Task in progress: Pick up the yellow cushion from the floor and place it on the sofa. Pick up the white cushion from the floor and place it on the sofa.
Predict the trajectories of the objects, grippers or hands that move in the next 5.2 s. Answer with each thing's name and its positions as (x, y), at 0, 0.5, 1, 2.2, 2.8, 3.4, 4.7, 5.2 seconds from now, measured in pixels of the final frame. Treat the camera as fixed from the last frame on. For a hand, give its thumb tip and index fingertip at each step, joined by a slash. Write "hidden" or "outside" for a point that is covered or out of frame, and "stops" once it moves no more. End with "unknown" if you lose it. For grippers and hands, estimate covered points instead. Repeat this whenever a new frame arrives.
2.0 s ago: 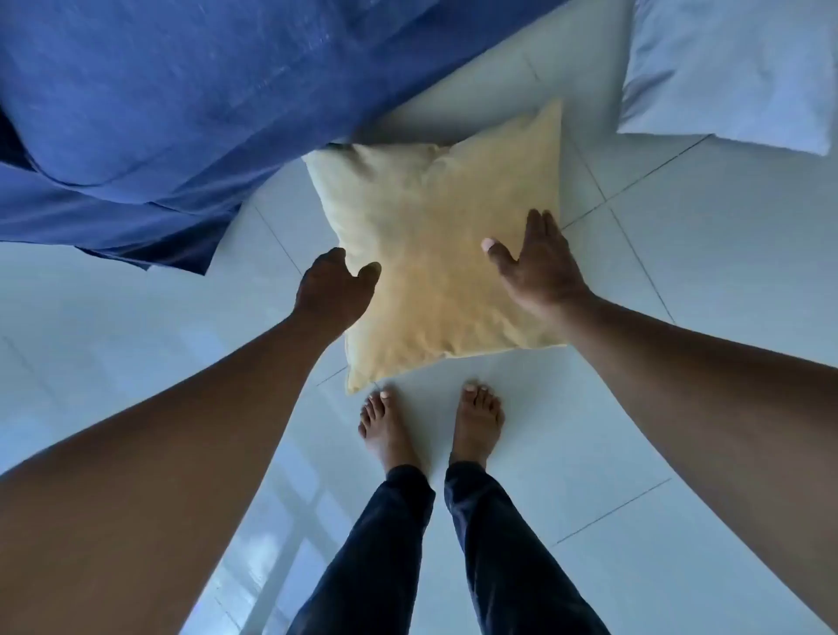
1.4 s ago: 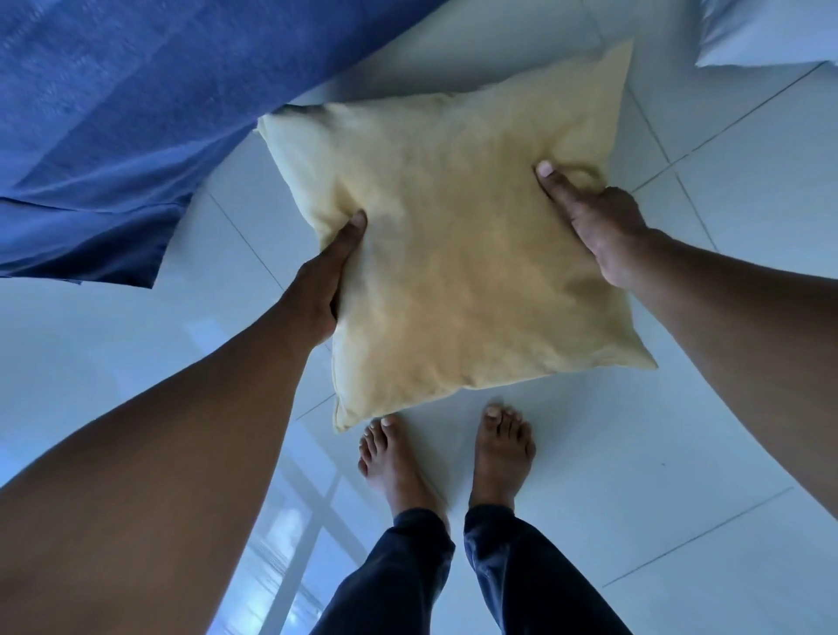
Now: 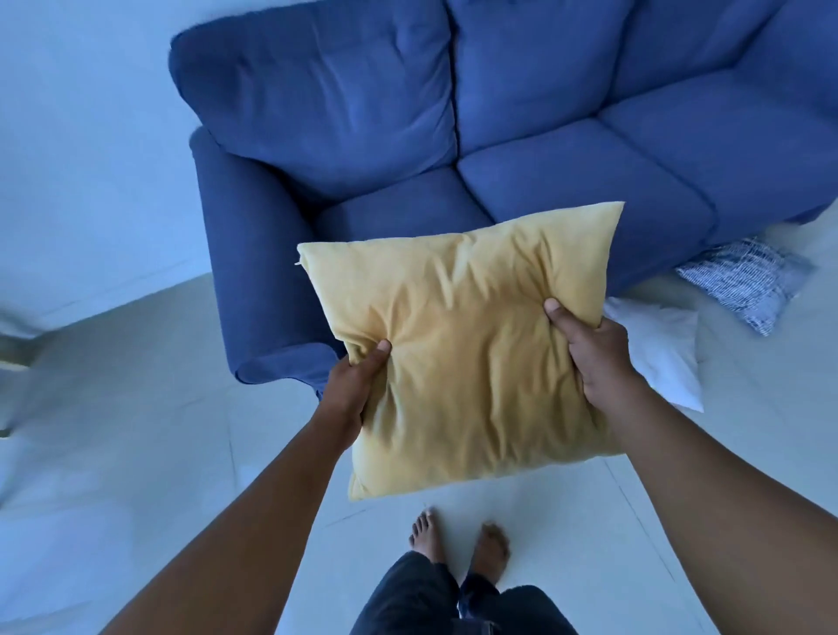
yellow cushion: (469, 350) (438, 274) (403, 206) (376, 176) (377, 180) (377, 185) (356, 193) (356, 193)
left hand: (390, 343)/(390, 349) (353, 260)/(349, 262) (318, 183)/(317, 179) (319, 149)/(307, 144) (288, 96)/(282, 103) (266, 97)/(264, 98) (413, 103)/(402, 101) (536, 127)/(531, 107)
right hand: (546, 299)/(554, 312) (502, 206)/(510, 217) (446, 133)/(455, 137) (413, 121)/(417, 106) (403, 49)/(415, 50) (420, 48)/(423, 48) (480, 86)/(502, 82) (572, 144)/(615, 135)

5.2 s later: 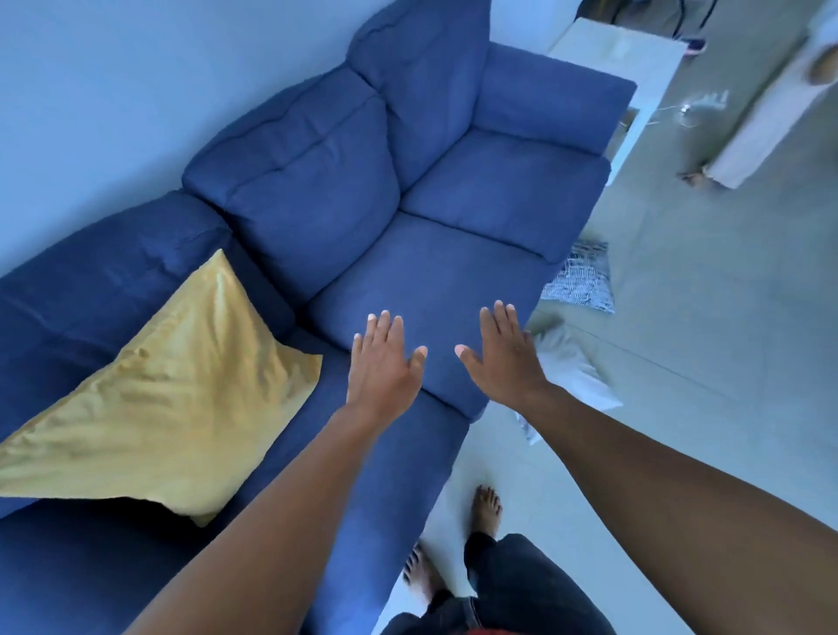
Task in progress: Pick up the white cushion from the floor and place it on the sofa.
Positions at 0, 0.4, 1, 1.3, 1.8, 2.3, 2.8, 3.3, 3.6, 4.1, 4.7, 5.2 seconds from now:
white cushion: (566, 373) (566, 373) (566, 373) (566, 373) (566, 373) (566, 373) (551, 368) (591, 362) (629, 333) (668, 261) (609, 199) (501, 154)
left hand: (417, 345)/(392, 316) (542, 360)/(520, 324) (638, 356)/(613, 325) (637, 329)/(613, 305) (598, 322)/(575, 306) (548, 357)/(530, 357) (527, 404)/(507, 410) (555, 371)/(545, 376) (600, 321)/(587, 334) (630, 241)/(607, 252) (565, 191)/(543, 198) (460, 163)/(444, 172)
right hand: (462, 343)/(489, 308) (593, 361)/(625, 336) (692, 356)/(717, 340) (687, 330)/(708, 317) (640, 311)/(653, 300) (591, 346)/(601, 337) (565, 344)/(576, 354) (610, 334)/(614, 352) (657, 305)/(659, 318) (709, 225)/(704, 237) (640, 164)/(635, 162) (536, 103)/(528, 115)

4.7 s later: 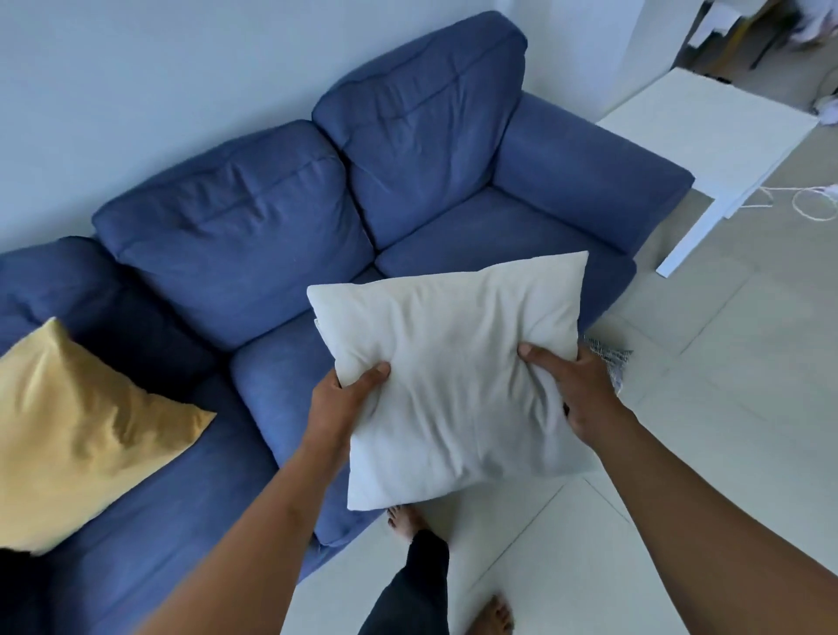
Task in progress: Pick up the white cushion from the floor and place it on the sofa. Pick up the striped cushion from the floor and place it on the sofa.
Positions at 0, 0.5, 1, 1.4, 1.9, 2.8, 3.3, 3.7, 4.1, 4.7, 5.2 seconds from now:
white cushion: (458, 382) (365, 302) (320, 297) (308, 296) (299, 296) (296, 293) (285, 299) stops
left hand: (383, 364)/(374, 357) (274, 293)/(274, 292) (222, 284)/(222, 288) (225, 285)/(221, 287) (235, 295)/(228, 297) (183, 273)/(186, 273) (234, 299)/(238, 300) (315, 286)/(303, 283) (403, 282)/(387, 264) (569, 293)/(555, 265) (667, 303)/(650, 279)
right hand: (516, 346)/(531, 331) (391, 235)/(409, 236) (326, 229)/(343, 225) (314, 230)/(322, 223) (303, 243)/(313, 235) (308, 203)/(316, 206) (319, 230)/(329, 227) (368, 250)/(385, 235) (440, 274)/(469, 250) (611, 295)/(651, 278) (718, 310)/(755, 298)

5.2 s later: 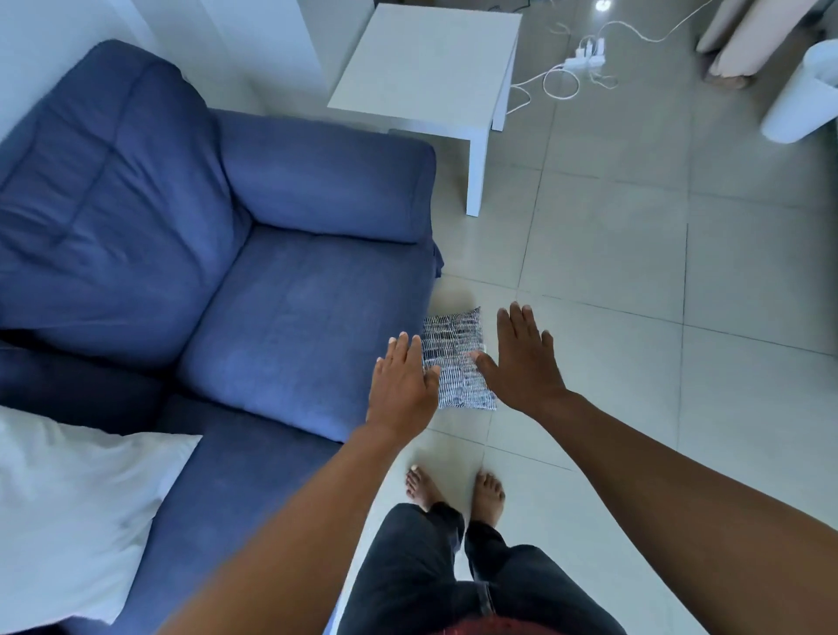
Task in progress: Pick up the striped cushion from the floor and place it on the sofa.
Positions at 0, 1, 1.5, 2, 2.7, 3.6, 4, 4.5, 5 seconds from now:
black and white striped cushion: (454, 359) (454, 359) (444, 353) (466, 358) (495, 330) (335, 231) (250, 226) (182, 238) (165, 244)
left hand: (432, 363)/(411, 334) (443, 347)/(432, 349) (414, 355)/(400, 360) (436, 353)/(434, 359) (453, 322)/(448, 323) (281, 265)/(273, 256) (205, 263)/(198, 262) (172, 288)/(152, 286) (160, 281)/(144, 288)
right hand: (478, 347)/(506, 309) (473, 338)/(489, 325) (464, 342)/(475, 343) (480, 334)/(489, 345) (525, 305)/(531, 309) (387, 210)/(390, 195) (286, 192)/(288, 180) (201, 191)/(211, 178) (184, 203)/(192, 193)

